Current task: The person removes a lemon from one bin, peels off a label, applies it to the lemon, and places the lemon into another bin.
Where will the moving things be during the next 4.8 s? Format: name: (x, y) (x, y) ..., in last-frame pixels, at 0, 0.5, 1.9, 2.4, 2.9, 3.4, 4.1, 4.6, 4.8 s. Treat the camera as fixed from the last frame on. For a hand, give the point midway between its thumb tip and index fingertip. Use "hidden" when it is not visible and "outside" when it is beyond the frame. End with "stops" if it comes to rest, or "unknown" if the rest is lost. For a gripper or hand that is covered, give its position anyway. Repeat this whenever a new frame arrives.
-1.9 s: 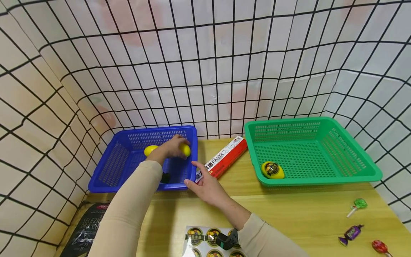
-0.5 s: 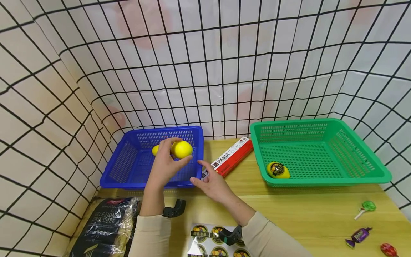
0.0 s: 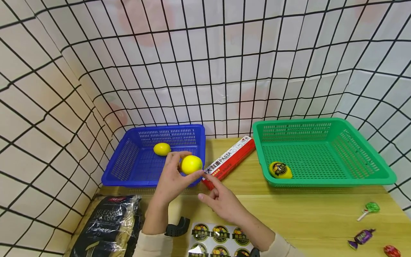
yellow lemon: (191, 165) (201, 185) (234, 203) (237, 207) stops
round black and gold sticker label: (241, 236) (241, 236) (241, 236) (241, 236) (241, 236) (241, 237) (247, 234) (256, 208) (256, 205)
left hand: (200, 163) (211, 183) (240, 201) (243, 204) stops
right hand: (203, 184) (222, 220) (245, 235) (245, 232) (245, 233) (248, 232) (255, 229) (265, 207) (263, 201)

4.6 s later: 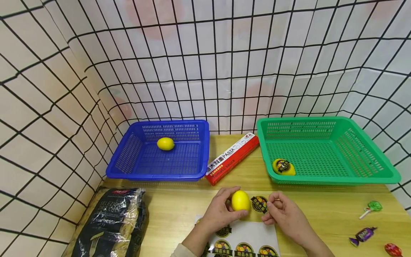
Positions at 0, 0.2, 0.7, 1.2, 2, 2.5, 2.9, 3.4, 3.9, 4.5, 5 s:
round black and gold sticker label: (259, 204) (259, 201) (250, 196) (243, 193) (240, 196) stops
left hand: (247, 199) (247, 199) (246, 197) (246, 197) (246, 197) (246, 198) (246, 197) (245, 196) (241, 190) stops
right hand: (268, 203) (266, 197) (257, 189) (249, 188) (244, 191) (248, 189) (247, 191) (246, 192) (245, 192) (246, 192) (247, 197)

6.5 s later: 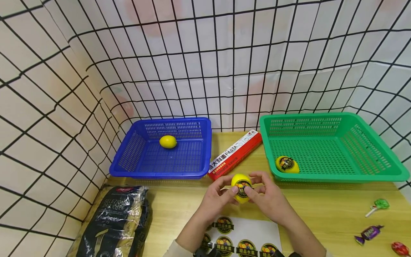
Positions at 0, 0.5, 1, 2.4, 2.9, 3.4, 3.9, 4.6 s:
yellow lemon: (241, 188) (247, 192) (245, 191) (239, 196) (237, 194) (239, 195) (239, 192) (241, 188)
round black and gold sticker label: (243, 189) (249, 193) (245, 192) (238, 194) (237, 195) (239, 197) (239, 191) (242, 188)
left hand: (242, 183) (246, 186) (249, 188) (242, 186) (240, 185) (241, 186) (237, 183) (241, 183)
right hand: (247, 183) (245, 183) (247, 180) (242, 184) (234, 194) (233, 193) (237, 189) (242, 185)

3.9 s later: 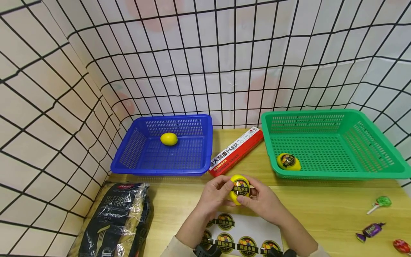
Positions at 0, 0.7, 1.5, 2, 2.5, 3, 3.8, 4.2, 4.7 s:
yellow lemon: (240, 189) (242, 186) (248, 190) (242, 191) (270, 161) (287, 145) (286, 147) (281, 144) (279, 136)
round black and gold sticker label: (240, 188) (243, 186) (250, 192) (244, 191) (268, 163) (287, 145) (285, 148) (281, 141) hidden
left hand: (238, 180) (242, 181) (250, 188) (246, 189) (273, 160) (290, 145) (289, 144) (288, 147) (274, 167)
right hand: (238, 187) (243, 182) (254, 175) (272, 179) (332, 172) (338, 170) (335, 170) stops

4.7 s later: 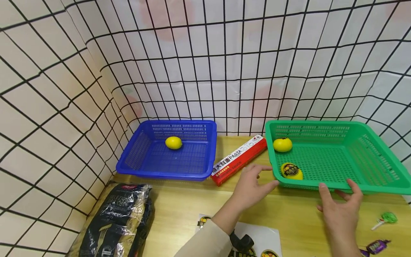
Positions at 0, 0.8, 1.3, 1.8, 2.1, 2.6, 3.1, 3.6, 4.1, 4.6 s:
left hand: (277, 174) (208, 180) (177, 161) (175, 145) (177, 137) (180, 128) (178, 136) (181, 141) stops
right hand: (336, 181) (321, 182) (253, 187) (220, 175) (213, 161) (207, 157) stops

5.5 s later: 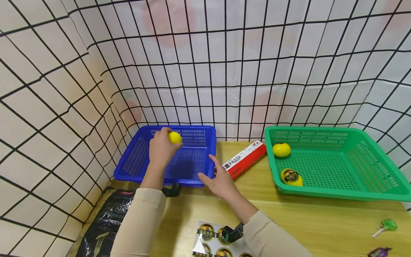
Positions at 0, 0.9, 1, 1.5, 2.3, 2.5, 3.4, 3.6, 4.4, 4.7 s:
yellow lemon: (174, 138) (178, 161) (179, 162) (181, 162) (209, 185) (219, 194) (241, 205) stops
left hand: (180, 137) (184, 159) (185, 160) (187, 160) (216, 185) (226, 194) (245, 198) (245, 198) (246, 201) (246, 197)
right hand: (207, 163) (207, 163) (207, 163) (214, 170) (223, 209) (225, 224) (226, 241) (226, 240) stops

